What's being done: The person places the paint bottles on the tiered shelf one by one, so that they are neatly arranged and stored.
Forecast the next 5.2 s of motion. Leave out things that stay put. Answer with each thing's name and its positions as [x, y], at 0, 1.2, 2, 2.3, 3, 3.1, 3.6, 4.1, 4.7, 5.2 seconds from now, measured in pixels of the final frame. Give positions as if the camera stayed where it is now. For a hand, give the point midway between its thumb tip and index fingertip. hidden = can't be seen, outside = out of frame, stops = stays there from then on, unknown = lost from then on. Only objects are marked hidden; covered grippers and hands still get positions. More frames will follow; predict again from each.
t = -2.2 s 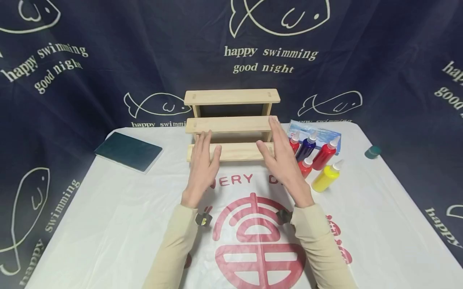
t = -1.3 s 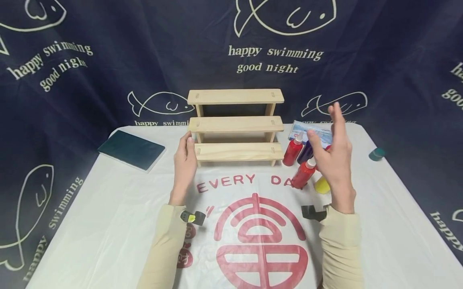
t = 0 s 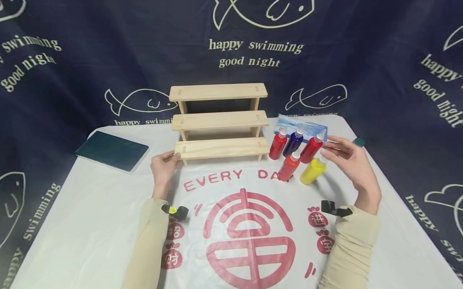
yellow paint bottle: [313, 171] [316, 166] [303, 153] [283, 148] [246, 124] [245, 120] [240, 106] stops
right hand: [330, 145] [322, 165] [310, 153] [291, 148] [251, 122] [250, 117] [245, 103] [244, 101] [246, 99] [272, 98]

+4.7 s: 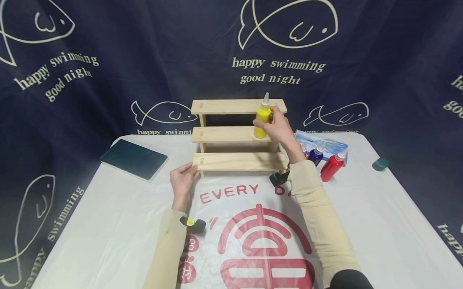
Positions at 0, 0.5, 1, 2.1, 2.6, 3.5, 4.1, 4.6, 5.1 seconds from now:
orange-red paint bottle: [308, 186] [308, 186] [308, 186] [308, 185] [302, 181] [269, 156] [248, 136] [237, 125] [237, 122]
right hand: [266, 114] [293, 115] [316, 143] [308, 185] [306, 182] [269, 153] [248, 132] [236, 121] [235, 118]

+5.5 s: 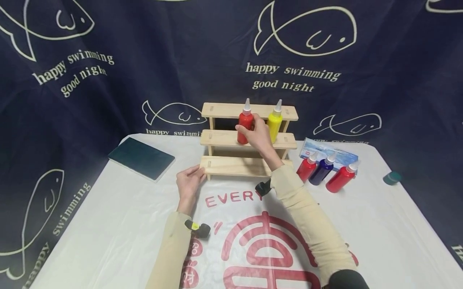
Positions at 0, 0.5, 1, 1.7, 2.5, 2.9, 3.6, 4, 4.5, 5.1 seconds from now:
red paint bottle: [341, 179] [341, 179] [341, 179] [341, 179] [341, 179] [345, 180] [349, 176] [331, 172] [297, 166] [279, 159]
right hand: [245, 122] [251, 117] [262, 122] [319, 134] [362, 158] [344, 176] [352, 169] [332, 169] [296, 164] [279, 156]

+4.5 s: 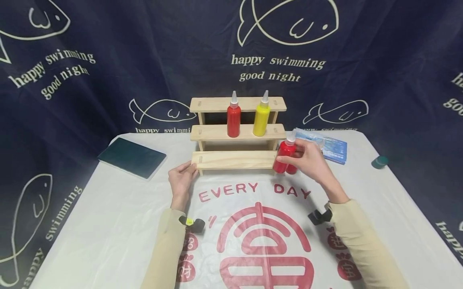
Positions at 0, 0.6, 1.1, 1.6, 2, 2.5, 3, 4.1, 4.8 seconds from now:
red paint bottle: [284, 155] [269, 149] stops
dark blue paint bottle: [311, 160] [311, 160] [311, 160] [311, 160] [311, 160] [311, 160] [311, 159] [319, 159] [290, 161]
right hand: [286, 154] [269, 147] [268, 147] [278, 138] [299, 130] [330, 126] [320, 149] [322, 159] [294, 158]

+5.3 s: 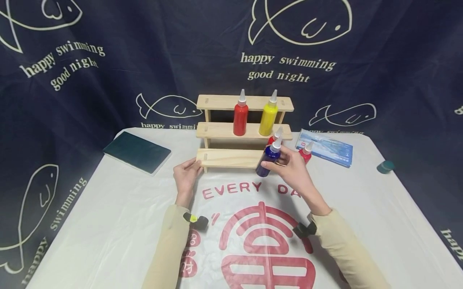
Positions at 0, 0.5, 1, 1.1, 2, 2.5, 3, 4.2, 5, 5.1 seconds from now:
dark blue paint bottle: [268, 159] [250, 149] stops
red paint bottle: [305, 156] [305, 156] [305, 156] [305, 156] [305, 156] [305, 156] [305, 156] [302, 162] [287, 162] [281, 163]
right hand: [270, 157] [252, 145] [251, 143] [251, 143] [256, 132] [289, 121] [320, 129] [305, 160] [289, 161] [283, 162]

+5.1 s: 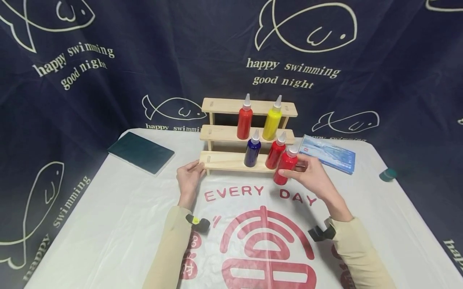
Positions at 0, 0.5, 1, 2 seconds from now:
red paint bottle: [285, 167] [257, 169] [235, 162] [227, 151]
right hand: [286, 166] [258, 168] [235, 162] [228, 148]

